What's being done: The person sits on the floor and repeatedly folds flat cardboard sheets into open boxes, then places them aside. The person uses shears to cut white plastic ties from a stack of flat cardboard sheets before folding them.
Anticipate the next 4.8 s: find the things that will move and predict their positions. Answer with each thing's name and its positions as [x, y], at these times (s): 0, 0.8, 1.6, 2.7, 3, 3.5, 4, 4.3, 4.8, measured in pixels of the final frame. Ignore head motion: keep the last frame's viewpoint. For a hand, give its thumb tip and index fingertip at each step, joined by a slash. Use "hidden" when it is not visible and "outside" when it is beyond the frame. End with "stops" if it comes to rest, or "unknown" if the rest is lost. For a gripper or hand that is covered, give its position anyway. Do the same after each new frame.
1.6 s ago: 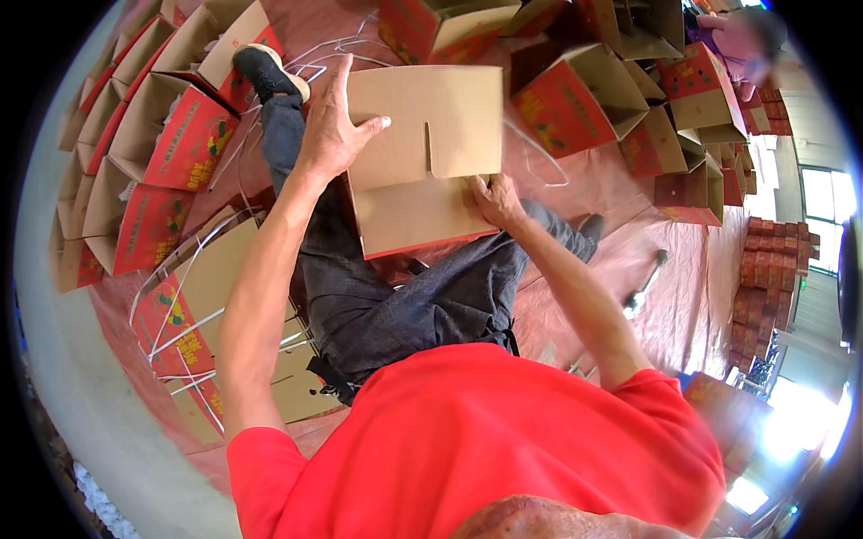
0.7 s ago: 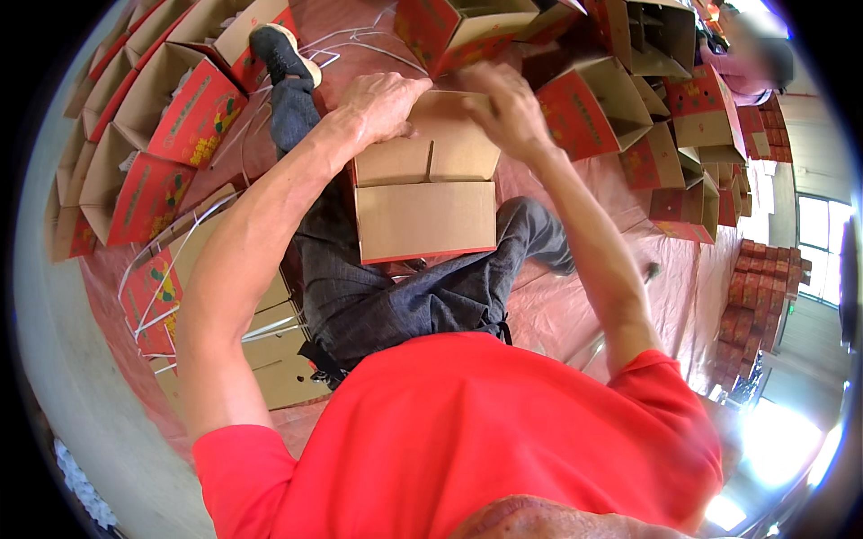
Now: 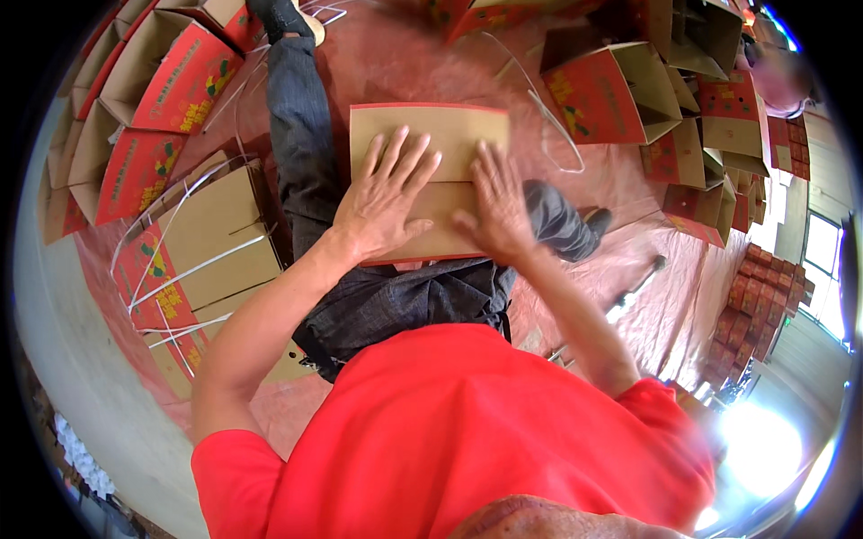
red and brown cardboard box: [429, 182] [442, 55] [435, 63] [443, 137] [433, 136] [519, 93] outside hidden hidden
stack of flat cardboard sheets: [202, 275] [202, 275] [202, 275] [202, 275] [202, 275] [202, 275] [202, 275] [228, 302] [236, 298]
left hand: [424, 202]/[438, 145] [376, 127]/[335, 67] [406, 130]/[389, 79] [454, 225]/[451, 217] [441, 214]/[440, 209] [383, 230]/[371, 202] [361, 239]/[342, 212] [302, 313]/[302, 303] [331, 294]/[338, 288]
right hand: [461, 199]/[477, 153] [510, 136]/[519, 102] [492, 99]/[515, 63] [391, 121]/[417, 90] [496, 117]/[517, 90] [613, 140]/[602, 139] [633, 62]/[623, 54] [442, 129]/[440, 120] [456, 165]/[455, 154]

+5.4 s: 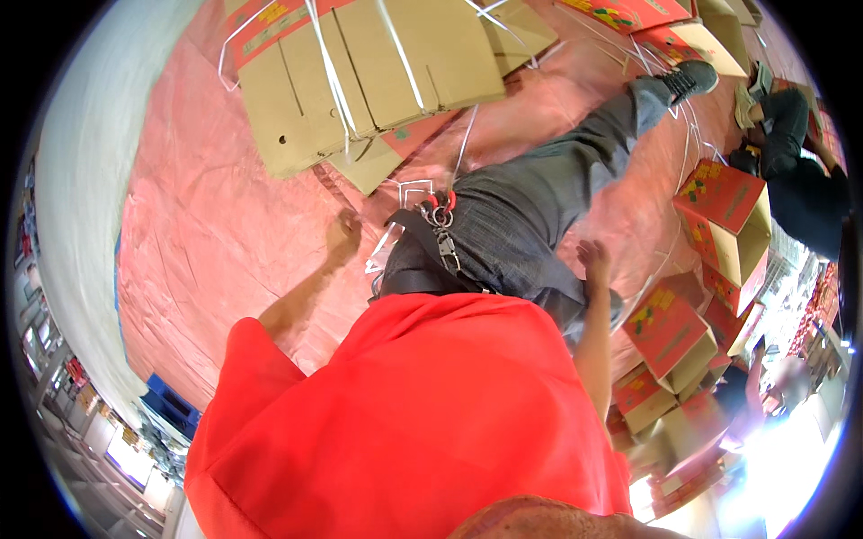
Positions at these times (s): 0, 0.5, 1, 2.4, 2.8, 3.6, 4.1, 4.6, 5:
left hand: [368, 224]/[363, 221] [407, 243]/[407, 237] [434, 206]/[437, 204] [388, 174]/[398, 153] [386, 205]/[403, 174] [401, 196]/[417, 170] [389, 299]/[383, 288] [387, 277]/[388, 272] [368, 283]/[367, 283]
right hand: [591, 244]/[591, 238] [596, 250]/[599, 246] [592, 251]/[594, 246] [565, 343]/[556, 332] [570, 333]/[553, 328] [571, 321]/[571, 315] [577, 324]/[584, 315] [585, 330]/[593, 320] [570, 316]/[574, 306]

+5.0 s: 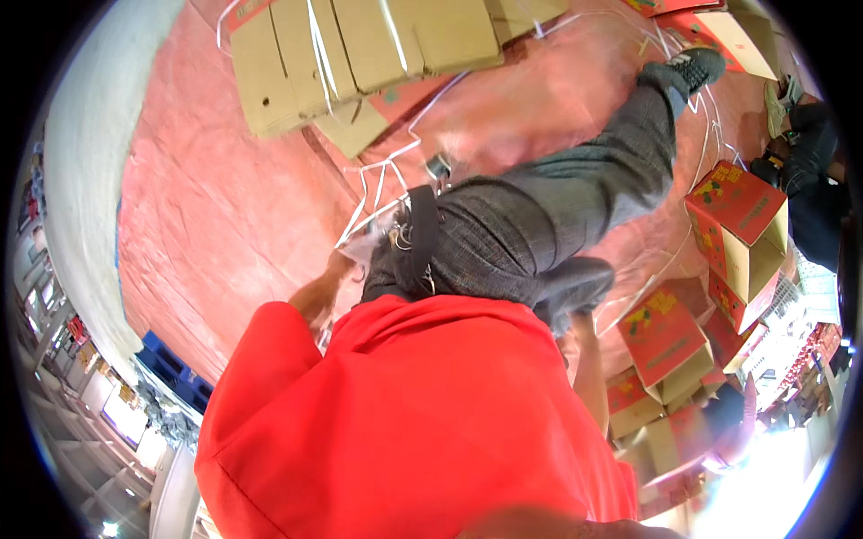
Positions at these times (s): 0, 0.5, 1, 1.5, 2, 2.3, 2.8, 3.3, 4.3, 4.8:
black-handled metal shears: hidden [337, 181] [425, 151] [390, 134] [322, 209] [318, 152] [294, 85] [297, 36] [304, 27] [363, 52]
white plastic tie: [380, 189] [349, 160] [446, 90] [404, 96] [418, 132] [404, 142] [400, 141] [405, 138] [407, 138] [413, 137]
left hand: [358, 252]/[357, 252] [322, 188]/[326, 182] [418, 132]/[428, 121] [409, 167]/[406, 129] [322, 221]/[312, 209] [322, 161]/[310, 139] [304, 98]/[284, 90] [308, 44]/[288, 44] [309, 38]/[294, 33] [350, 65]/[351, 47]
right hand: [564, 306]/[569, 295] [578, 311]/[589, 298] [439, 160]/[434, 144] [380, 151]/[390, 139] [408, 168]/[413, 157] [419, 143]/[422, 132] [428, 135]/[430, 122] [437, 130]/[436, 120] [449, 127]/[445, 112] [450, 125]/[447, 111]

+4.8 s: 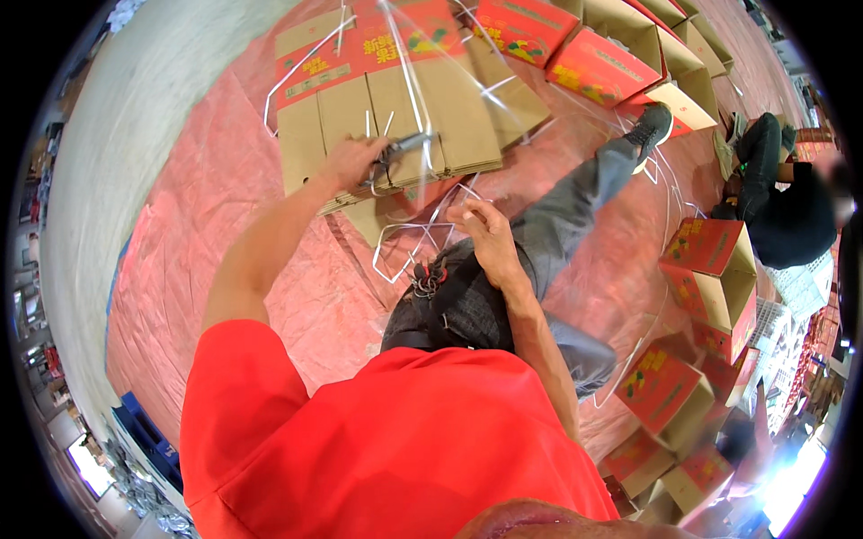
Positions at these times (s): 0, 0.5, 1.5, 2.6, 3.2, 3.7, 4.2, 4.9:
red and brown cardboard box sheet: [382, 101] [382, 101] [382, 101] [382, 101] [382, 101] [382, 101] [381, 100] [543, 193]
black-handled metal shears: [392, 151] [389, 120] [401, 115] [437, 155] [375, 268] [345, 279] stops
left hand: [377, 162]/[379, 146] [388, 136]/[372, 121] [397, 129]/[384, 114] [420, 169]/[425, 146] [363, 287]/[367, 260] [298, 201]/[278, 200] [305, 164]/[307, 167] [484, 279]/[507, 268]
right hand: [464, 215]/[459, 205] [464, 213]/[460, 207] [469, 214]/[464, 206] [467, 213]/[462, 204] [473, 209]/[465, 202] [474, 207]/[466, 199] [475, 209]/[469, 201] [651, 234]/[630, 216]

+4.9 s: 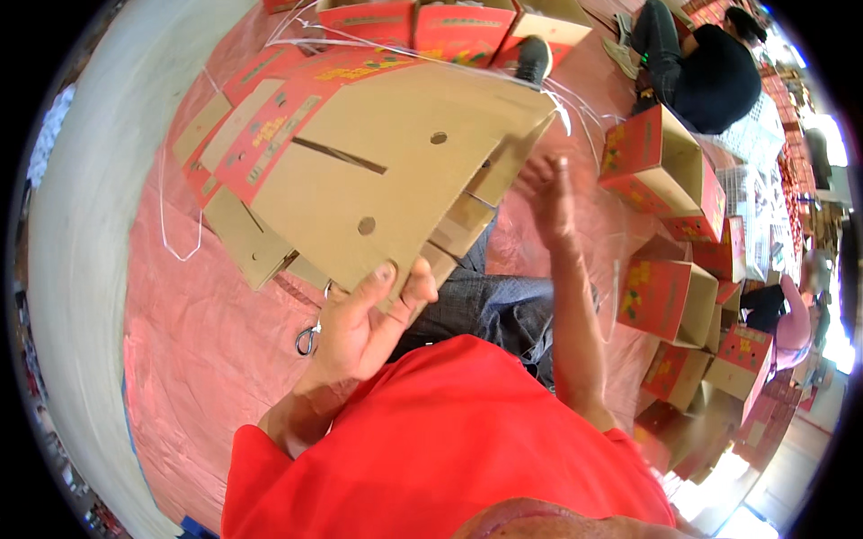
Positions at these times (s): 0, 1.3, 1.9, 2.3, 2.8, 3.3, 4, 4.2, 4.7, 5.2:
red and brown cardboard box sheet: [371, 168] [695, 193] [637, 244] [643, 263] [631, 260] [617, 248] [605, 245] [604, 229] [593, 228] [586, 232]
left hand: [382, 267]/[398, 249] [629, 133]/[639, 96] [566, 233]/[604, 193] [596, 320]/[638, 280] [661, 282]/[657, 242] [634, 287]/[647, 274] [577, 254]/[580, 242] [580, 236]/[582, 229] [558, 195]/[579, 164] [589, 239]/[610, 213]
right hand: [560, 157]/[539, 152] [765, 298]/[773, 268] [719, 274]/[736, 251] [737, 259]/[727, 243] [640, 245]/[645, 235] [613, 265]/[619, 250] [618, 270]/[618, 257] [647, 253]/[666, 236] [634, 250]/[649, 223] [579, 252]/[594, 229]

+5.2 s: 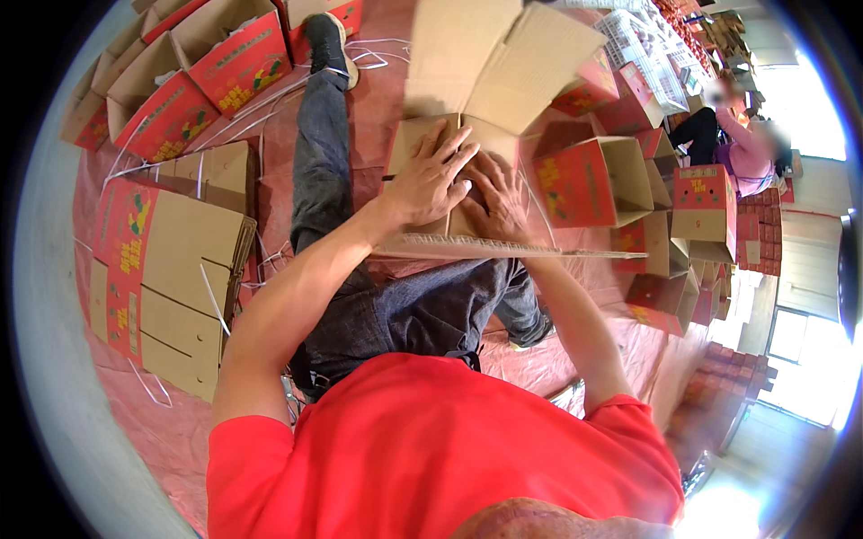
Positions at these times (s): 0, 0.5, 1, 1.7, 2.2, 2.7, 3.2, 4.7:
red and brown cardboard box sheet: [456, 182] [449, 193] [446, 185] [449, 190] [431, 211] [431, 179] [432, 174] [445, 167]
left hand: [464, 187]/[472, 146] [436, 215]/[450, 166] [404, 210]/[416, 178] [398, 173]/[396, 185] [369, 255]/[378, 227] [375, 204]/[383, 177] [403, 199]/[397, 184] [421, 125]/[385, 72]
right hand: [464, 203]/[466, 170] [464, 215]/[457, 197] [486, 204]/[489, 184] [526, 219]/[527, 198] [507, 264]/[492, 241] [499, 216]/[485, 187] [516, 224]/[502, 192] [472, 181]/[478, 164]

